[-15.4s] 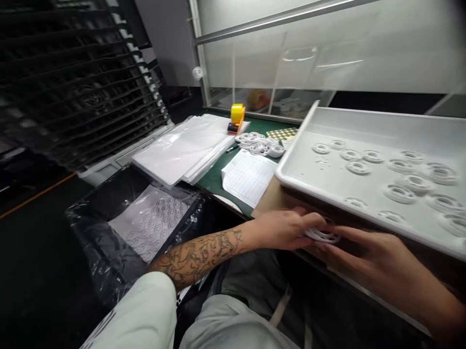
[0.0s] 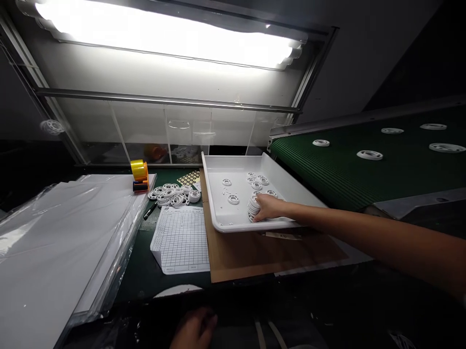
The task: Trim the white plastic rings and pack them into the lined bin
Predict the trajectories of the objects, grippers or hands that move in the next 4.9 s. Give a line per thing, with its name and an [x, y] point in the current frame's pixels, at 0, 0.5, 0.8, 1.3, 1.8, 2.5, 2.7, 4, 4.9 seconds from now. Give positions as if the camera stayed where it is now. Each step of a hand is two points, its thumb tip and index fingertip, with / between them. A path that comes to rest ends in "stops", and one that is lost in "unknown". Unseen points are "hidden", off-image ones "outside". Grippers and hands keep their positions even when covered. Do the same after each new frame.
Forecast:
stack of white plastic rings: [254, 207] [244, 205] [275, 192] [284, 308] [317, 299] [313, 305] [317, 309] [322, 318] [323, 327]
left hand: [212, 318]/[216, 316] [211, 316]/[213, 314] [227, 319]/[224, 324] [292, 319]/[264, 293] [332, 334]/[292, 281] [321, 313]/[295, 289] [324, 311]/[302, 291] [338, 338]/[299, 298] [344, 339]/[307, 311]
right hand: [251, 214]/[254, 209] [239, 208]/[243, 205] [251, 213]/[253, 201] [282, 347]/[264, 280] [337, 341]/[290, 284] [342, 319]/[280, 270] [328, 345]/[286, 270] outside/[287, 285] outside/[287, 292]

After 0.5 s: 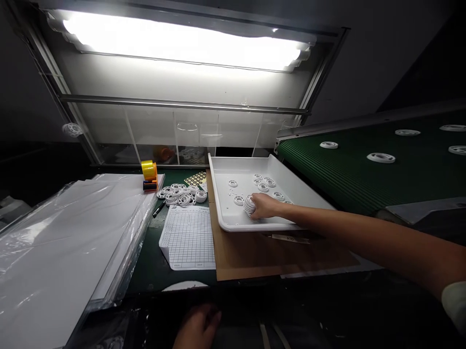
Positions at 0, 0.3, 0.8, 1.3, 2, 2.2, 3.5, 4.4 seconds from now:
stack of white plastic rings: [250, 206] [282, 192] [290, 305] [324, 298] [319, 304] [324, 309] [329, 317] [329, 327]
left hand: [217, 312]/[219, 311] [232, 315]/[230, 321] [298, 315]/[270, 291] [339, 333]/[299, 280] [328, 312]/[302, 288] [331, 310]/[309, 290] [345, 338]/[306, 297] [351, 339]/[314, 310]
right hand: [245, 208]/[249, 205] [258, 213]/[260, 201] [287, 343]/[270, 277] [344, 340]/[296, 283] [350, 318]/[286, 269] [335, 344]/[292, 269] outside/[293, 284] outside/[293, 291]

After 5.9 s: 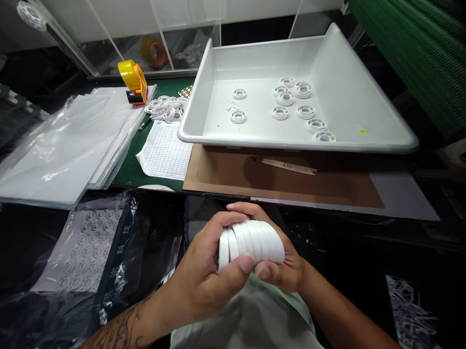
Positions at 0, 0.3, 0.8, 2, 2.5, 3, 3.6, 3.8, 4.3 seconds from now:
stack of white plastic rings: [250, 243] [251, 244] [249, 244] [242, 246] [234, 236] [237, 238] [216, 231] [219, 236] [226, 248]
left hand: [252, 256]/[247, 222] [250, 268]/[247, 217] [261, 274]/[246, 222] [238, 244]/[242, 230] [233, 239]/[239, 221] [218, 225]/[222, 201] [203, 211]/[222, 202] [211, 240]/[225, 210] [248, 312]/[234, 227]
right hand: [258, 281]/[232, 208] [248, 275]/[235, 208] [243, 280]/[234, 207] [251, 278]/[262, 277] [240, 254]/[254, 258] [258, 236]/[252, 249] [232, 244]/[218, 251] [229, 253]/[217, 262] [264, 264]/[255, 254]

